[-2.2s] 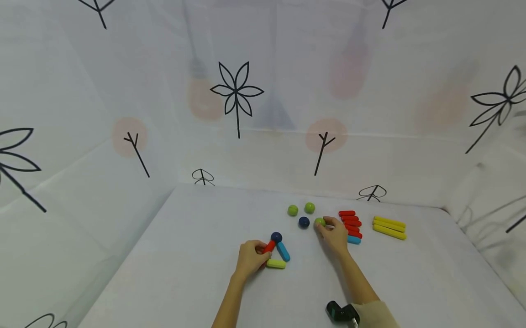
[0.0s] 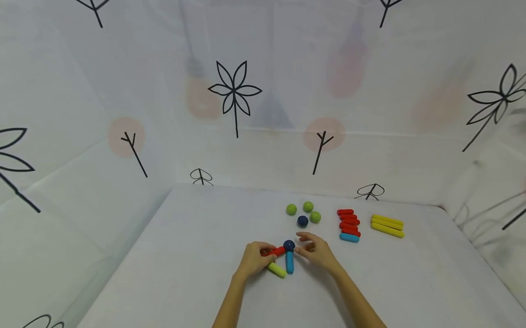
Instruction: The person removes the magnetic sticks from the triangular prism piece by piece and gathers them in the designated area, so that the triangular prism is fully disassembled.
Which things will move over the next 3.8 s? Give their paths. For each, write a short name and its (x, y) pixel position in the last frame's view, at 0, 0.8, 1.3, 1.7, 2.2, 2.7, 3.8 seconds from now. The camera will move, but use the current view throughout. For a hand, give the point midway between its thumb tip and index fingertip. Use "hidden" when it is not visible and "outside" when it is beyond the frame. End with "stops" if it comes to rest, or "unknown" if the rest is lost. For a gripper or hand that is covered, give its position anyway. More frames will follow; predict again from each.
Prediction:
light blue magnetic stick: (289, 262) (294, 266) (300, 263) (300, 258) (309, 254) (314, 254) (346, 248)
lime green magnetic stick: (277, 270) (279, 266) (286, 266) stops
dark blue magnetic ball: (288, 245) (300, 249) (302, 246) (300, 241) stops
red magnetic stick: (277, 252) (284, 251) stops
right hand: (304, 243) (303, 251) (307, 252) (306, 257) (314, 256) (324, 257) (359, 251)

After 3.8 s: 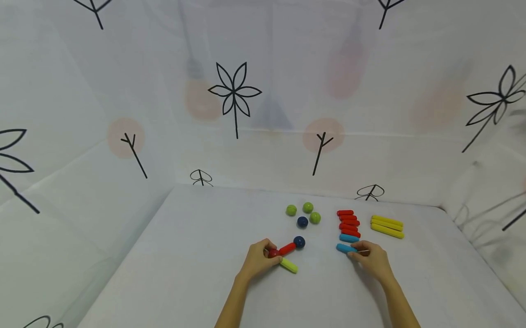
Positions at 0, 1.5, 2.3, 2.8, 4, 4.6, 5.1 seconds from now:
lime green magnetic stick: (288, 265) (289, 265) (292, 267) (296, 262) (314, 255) (346, 255) (347, 251)
red magnetic ball: (274, 253) (273, 254) (275, 257) (280, 260) stops
left hand: (286, 255) (287, 256) (289, 259) (290, 263) stops
right hand: (359, 252) (355, 244) (305, 264) (305, 263) (327, 255) (359, 256) (361, 253)

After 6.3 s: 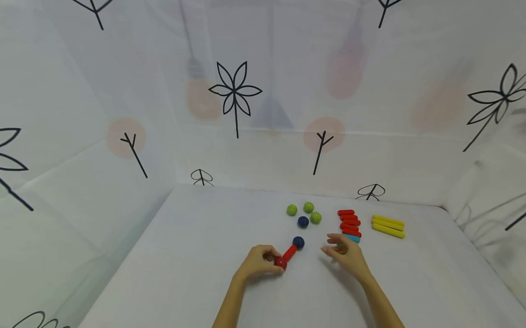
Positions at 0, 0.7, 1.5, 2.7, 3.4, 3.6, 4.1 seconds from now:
dark blue magnetic ball: (298, 242) (306, 257) (305, 256) (302, 247) (309, 236) (312, 233) (311, 227)
red magnetic ball: (281, 263) (274, 255) (273, 255) (273, 258) stops
right hand: (333, 243) (307, 258) (307, 257) (306, 246) (315, 235) (319, 232) (320, 227)

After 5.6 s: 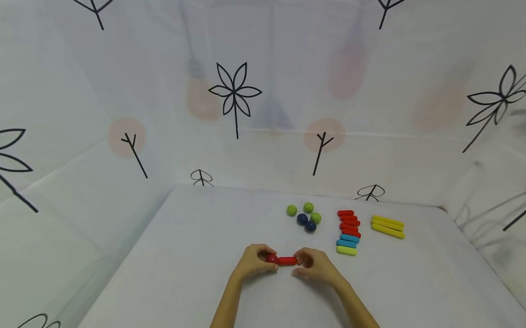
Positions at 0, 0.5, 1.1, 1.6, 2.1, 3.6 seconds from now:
red magnetic stick: (287, 261) (288, 261) (291, 261) (298, 260) (339, 263) (346, 256)
right hand: (301, 265) (300, 264) (299, 264) (307, 263) (349, 265) unknown

